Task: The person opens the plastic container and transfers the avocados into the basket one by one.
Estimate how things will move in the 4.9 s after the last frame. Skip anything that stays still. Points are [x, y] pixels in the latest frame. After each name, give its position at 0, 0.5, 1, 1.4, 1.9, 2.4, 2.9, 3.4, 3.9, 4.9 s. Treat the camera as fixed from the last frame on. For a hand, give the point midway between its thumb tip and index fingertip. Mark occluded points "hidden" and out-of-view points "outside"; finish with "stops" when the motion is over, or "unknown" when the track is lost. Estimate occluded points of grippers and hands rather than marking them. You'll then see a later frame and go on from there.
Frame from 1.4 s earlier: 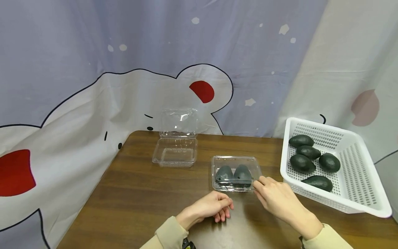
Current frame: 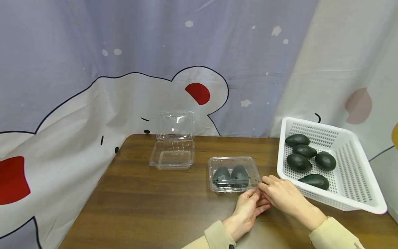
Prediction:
clear plastic clamshell container: [234, 174] [235, 174] [235, 173] [236, 172] [236, 172] [236, 173] [237, 171] [236, 171] [236, 169] [237, 166]
left hand: [262, 189] [262, 192] [260, 191] [260, 191] [261, 192] [241, 194] [215, 181] [208, 162] [212, 158] [215, 161]
right hand: [262, 189] [261, 191] [260, 191] [259, 188] [259, 187] [262, 182] [265, 173] [267, 164] [268, 157] [263, 138]

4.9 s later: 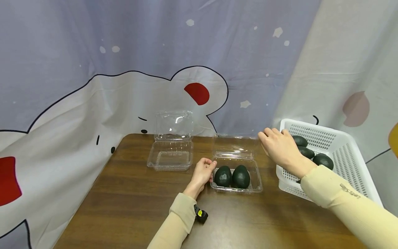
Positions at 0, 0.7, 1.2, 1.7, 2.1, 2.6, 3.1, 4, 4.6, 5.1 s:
right hand: [262, 140] [257, 131] [253, 128] [247, 131] [244, 136] [242, 135] [232, 138] [218, 162] [218, 166] [215, 171]

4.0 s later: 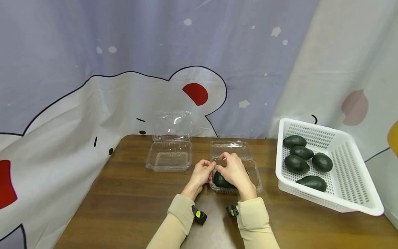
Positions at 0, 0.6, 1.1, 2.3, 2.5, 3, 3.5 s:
dark green avocado: [220, 178] [220, 178] [220, 176] [222, 172] [224, 169] [230, 162] [257, 142]
right hand: [217, 163] [217, 166] [214, 172] [216, 169] [217, 166] [224, 160] [250, 141]

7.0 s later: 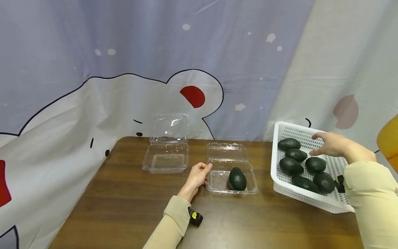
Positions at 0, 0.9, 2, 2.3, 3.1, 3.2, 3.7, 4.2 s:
dark green avocado: [238, 179] [238, 179] [230, 178] [228, 178] [228, 176] [227, 176] [234, 166] [262, 141]
right hand: [307, 145] [249, 158] [226, 176] [224, 176] [224, 176] [224, 175] [230, 167] [258, 143]

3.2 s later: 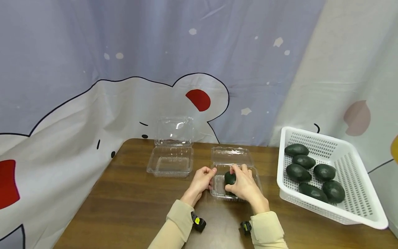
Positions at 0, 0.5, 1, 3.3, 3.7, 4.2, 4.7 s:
dark green avocado: [232, 181] [239, 170] [268, 146] hidden hidden [328, 166] [328, 166]
right hand: [228, 180] [235, 172] [264, 148] unknown

